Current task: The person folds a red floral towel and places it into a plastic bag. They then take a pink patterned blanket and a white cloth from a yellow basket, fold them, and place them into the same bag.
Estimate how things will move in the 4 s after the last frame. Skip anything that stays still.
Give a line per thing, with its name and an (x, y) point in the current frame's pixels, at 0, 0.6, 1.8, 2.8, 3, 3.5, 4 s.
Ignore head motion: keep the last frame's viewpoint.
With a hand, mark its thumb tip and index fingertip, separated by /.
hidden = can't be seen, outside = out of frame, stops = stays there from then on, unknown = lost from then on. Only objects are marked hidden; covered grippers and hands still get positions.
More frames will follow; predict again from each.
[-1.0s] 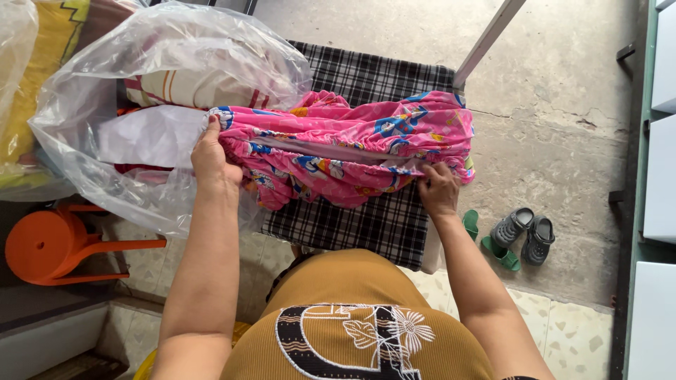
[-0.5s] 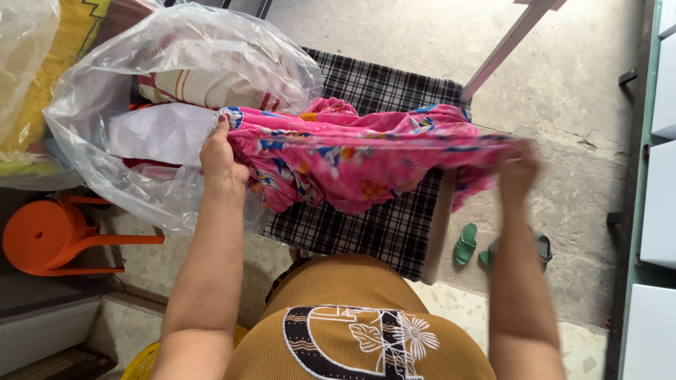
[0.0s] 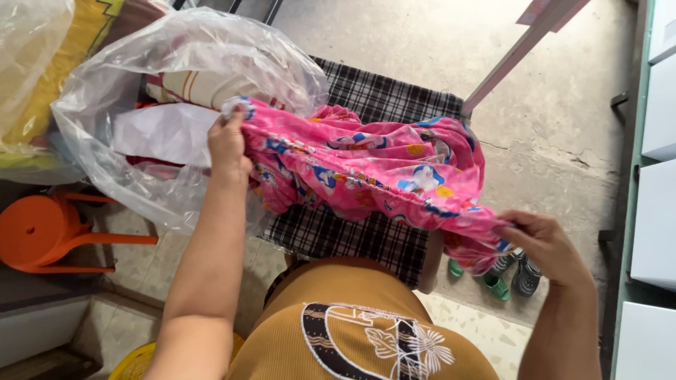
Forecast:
pink patterned blanket: (364, 174) (361, 188) (388, 175) (375, 167) (367, 173) (367, 170) (368, 165)
left hand: (239, 102)/(241, 99) (336, 157)/(346, 140) (305, 153)/(313, 147) (331, 129)/(340, 133) (344, 123)/(357, 126) (340, 131)/(350, 131) (346, 137)/(355, 138)
right hand: (503, 226)/(493, 216) (373, 177)/(352, 179) (514, 161)/(525, 151) (482, 104)/(474, 107) (381, 207)/(380, 205) (361, 216)/(387, 199) (402, 192)/(409, 175)

